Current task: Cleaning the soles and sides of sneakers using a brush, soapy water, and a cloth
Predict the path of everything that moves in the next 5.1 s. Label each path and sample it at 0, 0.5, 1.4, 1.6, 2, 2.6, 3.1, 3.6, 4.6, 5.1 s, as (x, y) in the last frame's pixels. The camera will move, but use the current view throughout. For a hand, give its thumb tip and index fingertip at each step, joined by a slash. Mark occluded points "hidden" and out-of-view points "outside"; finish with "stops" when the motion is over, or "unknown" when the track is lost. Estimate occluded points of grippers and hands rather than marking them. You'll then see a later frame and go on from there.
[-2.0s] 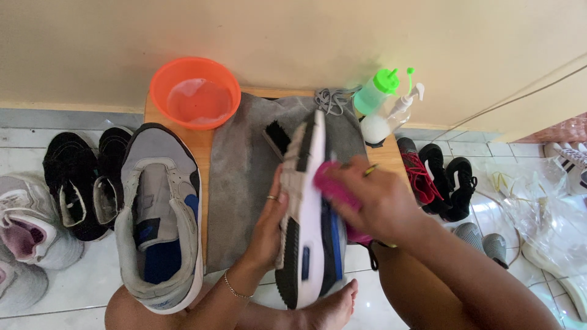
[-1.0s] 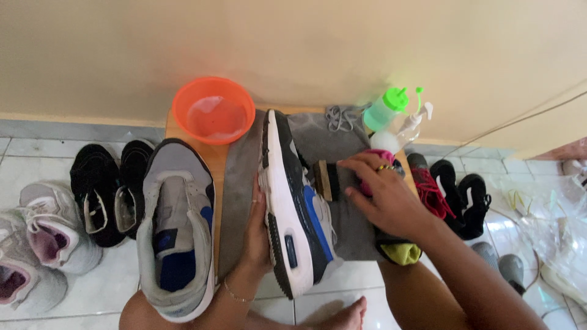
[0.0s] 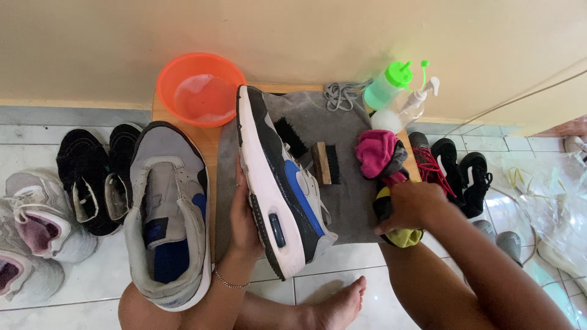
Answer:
grey, black and blue sneaker with white midsole: (278, 183) (284, 186) (285, 189) (282, 188) (272, 184) (275, 186) (282, 181) (273, 180) (280, 182) (290, 175)
yellow-green cloth with black trim: (400, 229) (373, 187) (314, 210) (318, 215) (312, 200) (328, 205) (361, 215) (329, 196) (391, 186) (413, 176)
left hand: (248, 174)/(240, 150) (250, 181)/(244, 156) (258, 182)/(248, 161) (257, 184)/(241, 162) (247, 185)/(232, 163) (253, 186)/(236, 166) (257, 186)/(236, 160) (252, 186)/(228, 162) (252, 185)/(234, 157) (282, 211)/(247, 164)
right hand: (377, 231)/(400, 213) (411, 176)/(413, 176) (312, 232)/(312, 223) (312, 223)/(310, 204) (314, 233)/(298, 220) (320, 232)/(317, 242) (350, 222)/(346, 225) (311, 222)/(306, 223) (382, 181)/(399, 154) (320, 231)/(319, 154)

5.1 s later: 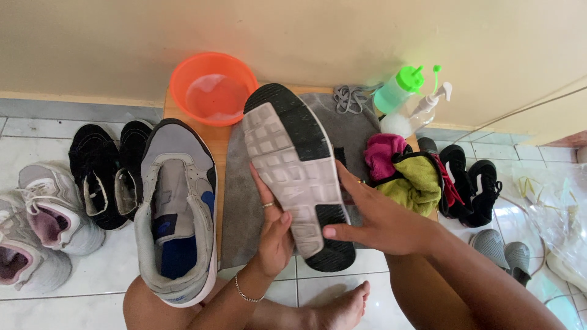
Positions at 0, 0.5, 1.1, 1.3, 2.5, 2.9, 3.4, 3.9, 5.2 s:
grey, black and blue sneaker with white midsole: (298, 176) (369, 153) (345, 146) (332, 155) (308, 160) (306, 159) (297, 162) (302, 168) (284, 166)
left hand: (290, 212)/(255, 164) (297, 236)/(290, 186) (298, 219)/(292, 181) (301, 217)/(292, 175) (304, 216)/(285, 164) (302, 214)/(286, 163) (299, 211)/(291, 177) (292, 220)/(295, 199) (269, 203)/(281, 187)
right hand: (326, 233)/(327, 156) (400, 159)/(399, 142) (375, 150)/(359, 139) (359, 157)/(347, 142) (347, 181)/(333, 147) (345, 182)/(334, 144) (343, 190)/(333, 146) (346, 185)/(339, 163) (343, 194)/(344, 149)

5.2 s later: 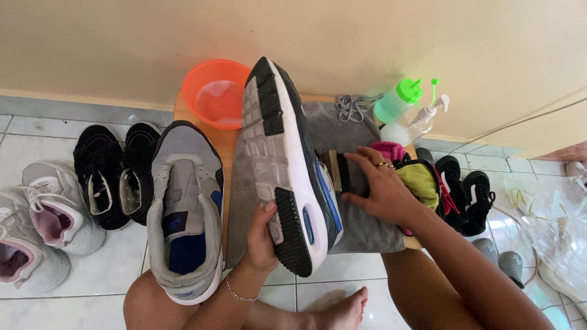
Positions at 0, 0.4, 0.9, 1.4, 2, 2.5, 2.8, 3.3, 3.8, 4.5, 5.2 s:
grey, black and blue sneaker with white midsole: (289, 169) (294, 175) (297, 164) (276, 157) (255, 156) (253, 156) (254, 157) (280, 163) (300, 172) (298, 172) (305, 173)
small wooden brush with black bristles: (338, 171) (341, 172) (357, 176) (358, 173) (362, 159) (356, 170) (353, 167) (348, 162) (342, 157) stops
large wooden brush with black bristles: hidden hidden hidden hidden (304, 145) (304, 145) (304, 145) (334, 145) (369, 145) (400, 141) (421, 106)
left hand: (273, 204)/(285, 189) (264, 206)/(282, 203) (298, 222)/(284, 182) (283, 218)/(262, 173) (265, 211)/(259, 185) (265, 212)/(257, 188) (267, 213)/(250, 180) (289, 211)/(268, 173) (280, 204)/(291, 204) (280, 206)/(294, 205) (290, 203)/(307, 195)
right hand: (345, 198)/(346, 154) (343, 196)/(333, 157) (349, 202)/(354, 150) (351, 194)/(364, 151) (374, 157)/(366, 143) (344, 188)/(353, 146) (320, 181)/(331, 145) (319, 158)/(318, 143) (388, 136)/(379, 131) (412, 132)/(402, 103) (422, 148)/(431, 77)

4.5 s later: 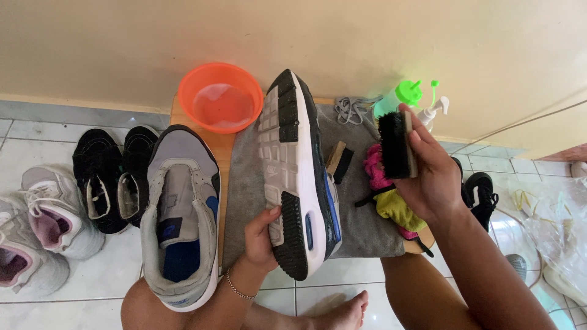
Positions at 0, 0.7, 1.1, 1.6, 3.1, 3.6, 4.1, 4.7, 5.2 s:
grey, black and blue sneaker with white midsole: (296, 176) (303, 177) (313, 183) (305, 201) (308, 185) (323, 179) (312, 192) (312, 198) (330, 223)
large wooden brush with black bristles: (398, 145) (419, 109) (262, 56) (212, 99) (231, 50) (390, 116) (404, 166) (377, 181) (369, 172)
left hand: (278, 210)/(292, 209) (288, 207)/(305, 199) (304, 212)/(300, 176) (304, 211)/(298, 169) (301, 213)/(297, 176) (322, 243)/(286, 176) (294, 234)/(302, 211) (289, 217)/(305, 216) (304, 238)/(322, 217)
right hand: (411, 135)/(400, 106) (420, 152)/(429, 79) (256, 94)/(267, 16) (205, 103)/(232, 88) (219, 57)/(233, 29) (374, 154)/(423, 83) (406, 219)/(446, 141) (378, 236)/(407, 169) (364, 224)/(387, 174)

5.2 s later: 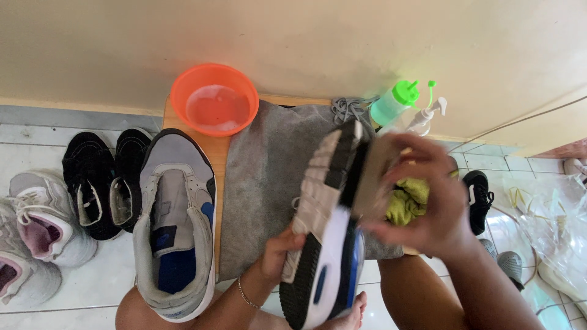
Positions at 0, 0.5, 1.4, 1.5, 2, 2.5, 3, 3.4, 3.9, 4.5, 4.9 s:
grey, black and blue sneaker with white midsole: (327, 225) (338, 232) (330, 226) (322, 223) (307, 214) (307, 212) (308, 214) (301, 210) (308, 214) (319, 219) (317, 217)
large wooden brush with black bristles: (369, 176) (403, 153) (376, 165) (361, 226) (336, 218) (333, 191) (334, 183) (326, 213) (342, 155) (371, 124) (368, 128)
left hand: (302, 241)/(320, 219) (311, 246)/(327, 224) (306, 240)/(323, 220) (303, 234)/(318, 222) (287, 224)/(299, 227) (284, 225)/(298, 227) (283, 228)/(299, 226) (282, 226)/(297, 231) (283, 227)/(302, 224) (292, 235)/(312, 225) (291, 230)/(307, 229)
right hand: (363, 229)/(387, 177) (391, 193)/(429, 150) (374, 210)/(397, 158) (369, 272)/(370, 229) (344, 263)/(346, 214) (339, 233)/(348, 177) (333, 218)/(354, 170) (331, 261)/(336, 202) (343, 202)/(376, 137) (360, 146)/(387, 110) (356, 147)/(382, 112)

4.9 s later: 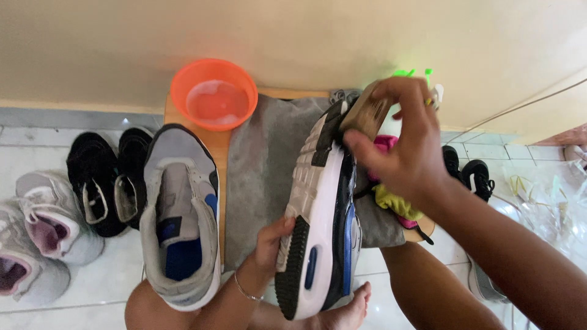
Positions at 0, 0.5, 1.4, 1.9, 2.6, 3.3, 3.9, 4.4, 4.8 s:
grey, black and blue sneaker with white midsole: (318, 209) (309, 209) (307, 206) (304, 202) (316, 205) (324, 211) (318, 209) (310, 206) (304, 202)
large wooden brush with black bristles: (363, 116) (343, 143) (337, 222) (332, 223) (361, 110) (354, 142) (349, 149) (340, 190) (331, 192)
left hand: (293, 223)/(308, 222) (285, 219)/(302, 214) (285, 219)/(298, 214) (282, 218)/(294, 225) (288, 222)/(307, 227) (297, 225)/(315, 215) (296, 217)/(309, 219) (290, 214)/(305, 215) (285, 210)/(300, 222)
right hand: (352, 135)/(376, 99) (330, 181)/(361, 128) (352, 269)/(349, 218) (331, 272)/(337, 219) (351, 125)/(373, 92) (348, 177)/(373, 125) (341, 191)/(367, 137) (341, 232)/(348, 182) (340, 228)/(336, 184)

